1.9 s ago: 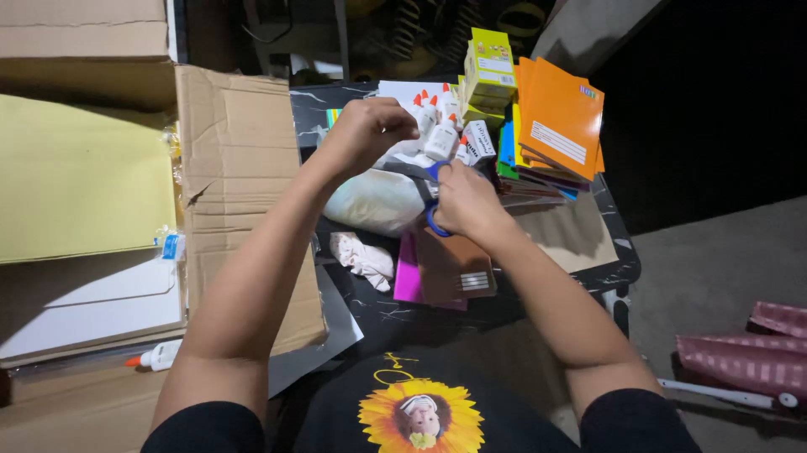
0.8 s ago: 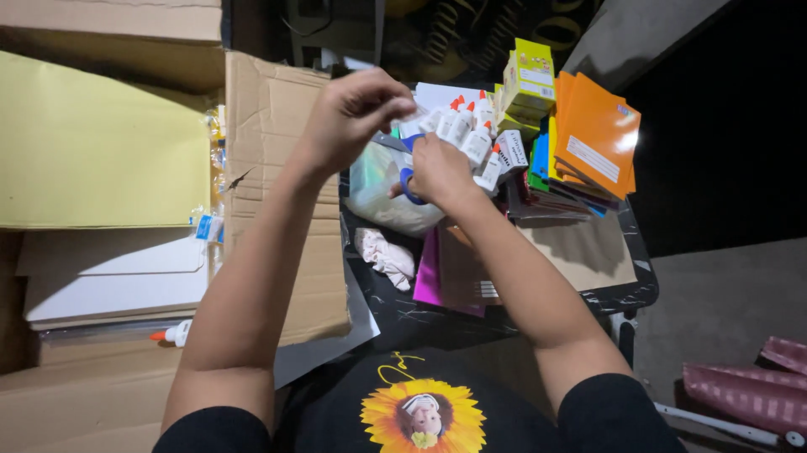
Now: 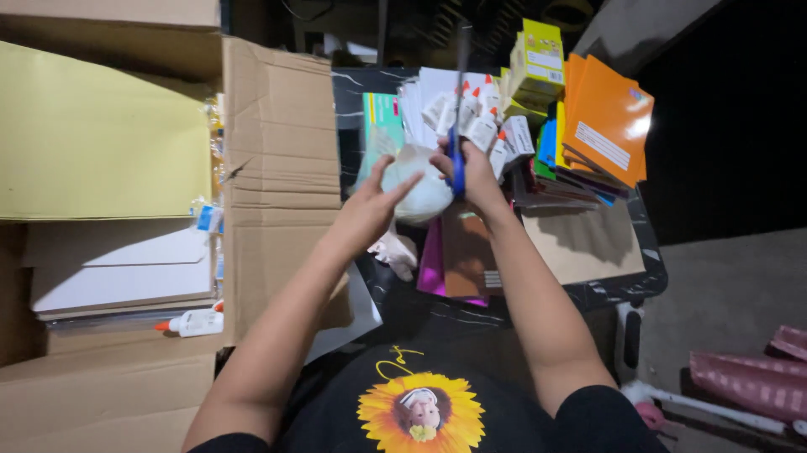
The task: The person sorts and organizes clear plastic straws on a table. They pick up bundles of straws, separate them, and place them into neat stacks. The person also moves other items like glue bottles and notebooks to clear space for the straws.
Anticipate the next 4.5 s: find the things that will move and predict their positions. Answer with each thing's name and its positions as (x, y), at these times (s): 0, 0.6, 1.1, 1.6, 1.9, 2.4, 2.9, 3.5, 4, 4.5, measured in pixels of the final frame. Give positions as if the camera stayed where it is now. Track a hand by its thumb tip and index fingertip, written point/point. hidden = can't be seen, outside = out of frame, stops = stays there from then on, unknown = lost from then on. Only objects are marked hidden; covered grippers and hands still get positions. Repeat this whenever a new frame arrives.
blue-handled scissors: (459, 126) (426, 265) (403, 267) stops
clear plastic bag of sticks: (416, 185) (422, 181) (422, 184) (406, 183) (397, 181) (399, 185) (384, 174) (400, 184) (405, 202) (408, 213)
left hand: (378, 205)/(411, 176) (384, 173)/(390, 169) (383, 197)/(387, 196) (361, 182)/(373, 181) (390, 199)/(390, 197) (417, 190)/(404, 157) (383, 170)/(383, 147) (405, 177)/(409, 164) (391, 205)/(394, 194) (415, 207)/(416, 193)
right hand: (434, 158)/(439, 145) (432, 295)/(429, 281) (418, 235)/(434, 221) (418, 199)/(422, 181) (412, 207)/(412, 186) (448, 203)/(444, 182) (399, 206)/(391, 181) (401, 237)/(413, 233) (402, 220)/(394, 195) (379, 214)/(382, 194)

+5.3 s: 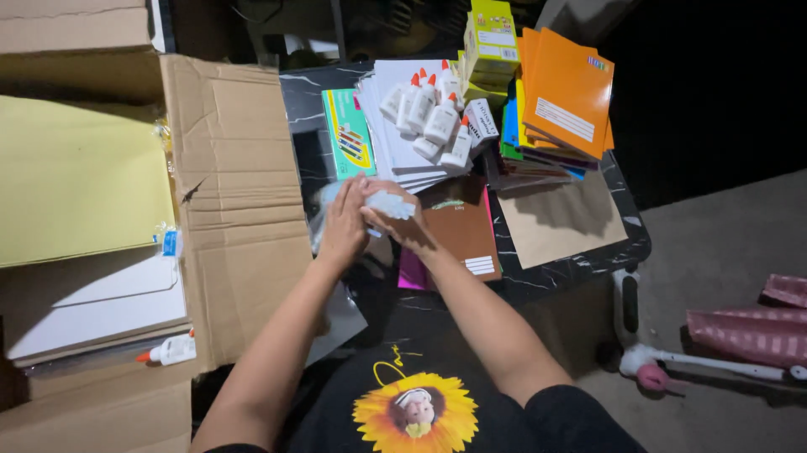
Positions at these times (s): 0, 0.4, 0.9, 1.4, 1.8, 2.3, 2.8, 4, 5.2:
bundle of translucent sticks: (388, 205) (404, 198) (421, 176) (374, 162) (354, 179) (344, 183) stops
left hand: (361, 220)/(360, 185) (377, 230)/(362, 193) (353, 259)/(366, 218) (396, 200)/(387, 173) (376, 207)/(379, 197) (367, 207)/(369, 199) (368, 211)/(371, 204) (363, 208)/(363, 196) (365, 212)/(366, 203)
right hand: (369, 211)/(369, 198) (389, 193)/(384, 181) (423, 140)/(420, 135) (360, 155)/(361, 143) (390, 165)/(375, 168) (395, 164)/(388, 152) (377, 164)/(378, 170) (393, 148)/(388, 155) (382, 155)/(381, 158)

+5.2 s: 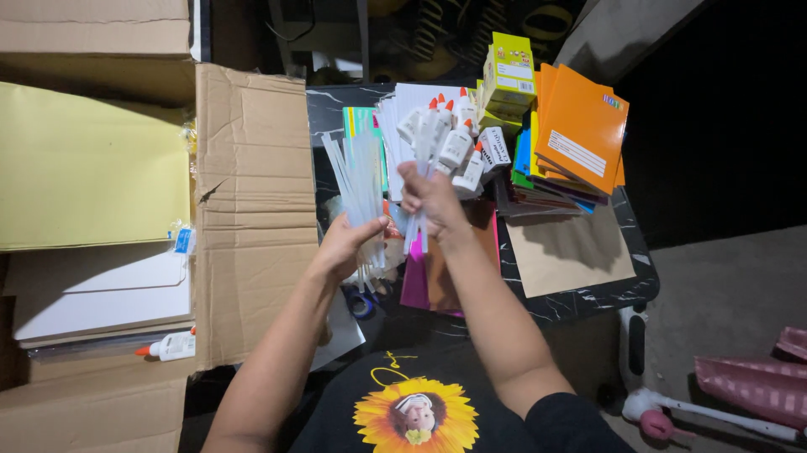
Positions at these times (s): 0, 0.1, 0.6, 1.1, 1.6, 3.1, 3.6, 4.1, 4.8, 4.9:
bundle of translucent sticks: (366, 191) (372, 192) (379, 189) (380, 189) (383, 188) (383, 185) (385, 186) stops
left hand: (384, 221)/(386, 213) (386, 222)/(388, 213) (377, 210)/(381, 205) (385, 213)/(388, 208) (378, 211)/(383, 207) (372, 203)/(375, 195) (383, 206)/(386, 201) (372, 205)/(375, 198) stops
right hand: (405, 168)/(403, 171) (390, 177)/(389, 183) (426, 148)/(417, 159) (386, 172)/(390, 174) (405, 166)/(403, 164) (419, 144)/(416, 147) (399, 151)/(401, 155) (438, 132)/(432, 145) (417, 148)/(418, 160) (404, 161)/(406, 166)

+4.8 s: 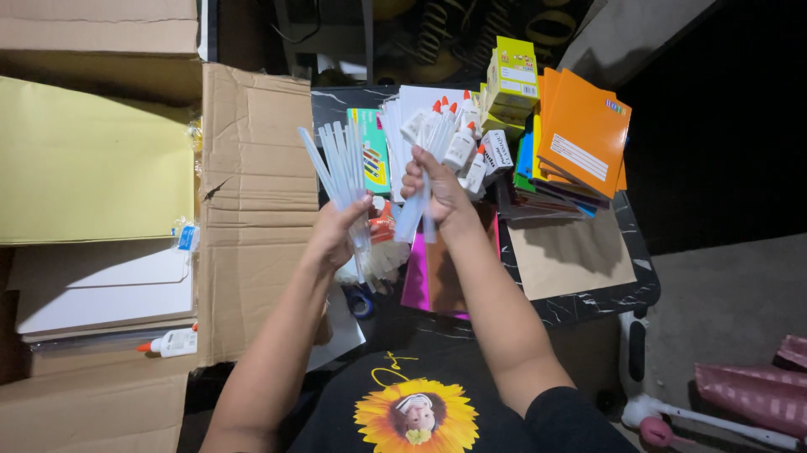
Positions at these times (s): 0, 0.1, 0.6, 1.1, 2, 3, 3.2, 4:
bundle of translucent sticks: (391, 182) (391, 185) (397, 186) (393, 190) (397, 187) (404, 184) (417, 180) (418, 181)
left hand: (368, 199)/(373, 194) (373, 203)/(377, 197) (372, 197)/(381, 195) (381, 206)/(384, 206) (379, 200)/(380, 194) (381, 202)/(387, 198) (369, 199)/(375, 199) (363, 191)/(374, 191)
right hand: (418, 150)/(418, 162) (405, 162)/(406, 167) (412, 153)/(403, 162) (383, 169)/(386, 166) (387, 168)/(388, 166) (398, 162)/(396, 162) (422, 148)/(416, 153) (422, 150)/(419, 154)

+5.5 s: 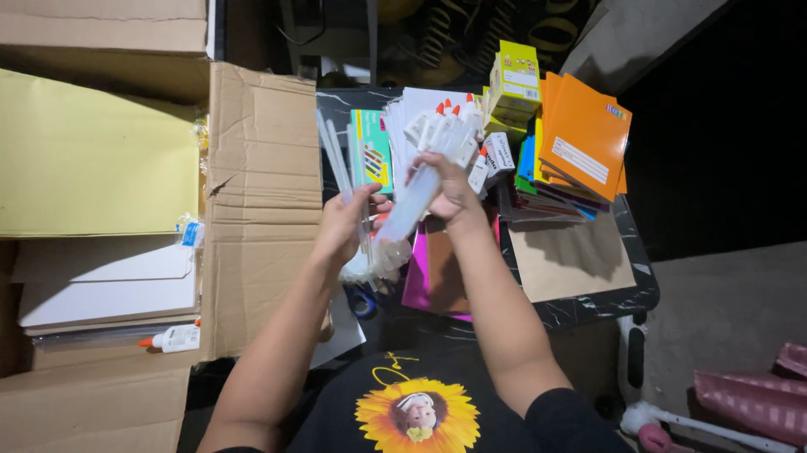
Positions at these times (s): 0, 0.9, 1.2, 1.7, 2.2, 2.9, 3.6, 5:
bundle of translucent sticks: (422, 180) (420, 183) (409, 178) (419, 177) (426, 180) (433, 169) (447, 170) (514, 259)
left hand: (366, 187)/(380, 188) (363, 181)/(365, 193) (382, 191)/(379, 196) (380, 192)/(392, 201) (367, 188)/(380, 195) (367, 186)/(406, 194) (408, 174)/(419, 173) (376, 257)/(396, 236)
right hand: (426, 154)/(423, 155) (412, 162)/(413, 158) (390, 169)/(382, 171) (406, 158)/(408, 155) (426, 153)/(426, 152) (423, 147)/(428, 132) (420, 180)/(425, 163) (497, 248)/(537, 228)

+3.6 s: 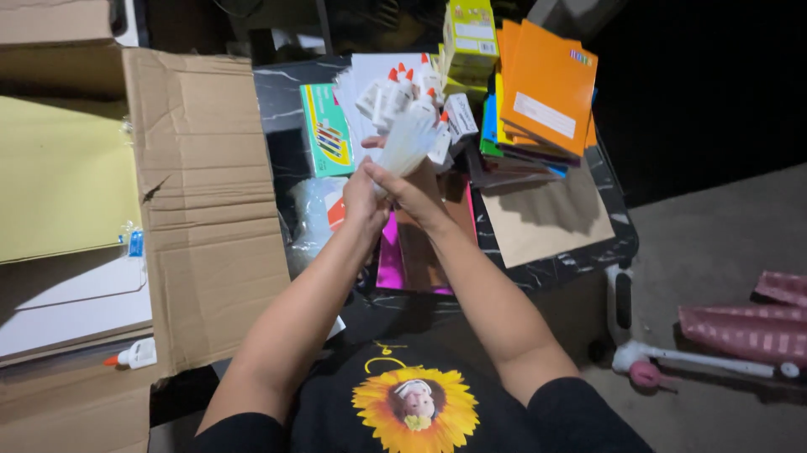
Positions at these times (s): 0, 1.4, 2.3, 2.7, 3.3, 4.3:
clear plastic bag of sticks: (320, 220) (337, 226) (315, 220) (315, 220) (318, 215) (314, 226)
bundle of translucent sticks: (402, 151) (490, 230) (481, 221) (475, 215) (480, 231) (480, 231)
left hand: (365, 158)/(377, 156) (342, 252)/(360, 228) (495, 219)/(478, 225) (493, 224)/(479, 218) (347, 248)/(333, 219) (321, 202)/(321, 194)
right hand: (371, 167)/(374, 147) (471, 221)/(510, 195) (486, 220)/(501, 208) (483, 212)/(490, 204) (361, 250)/(362, 243) (322, 222)/(323, 213)

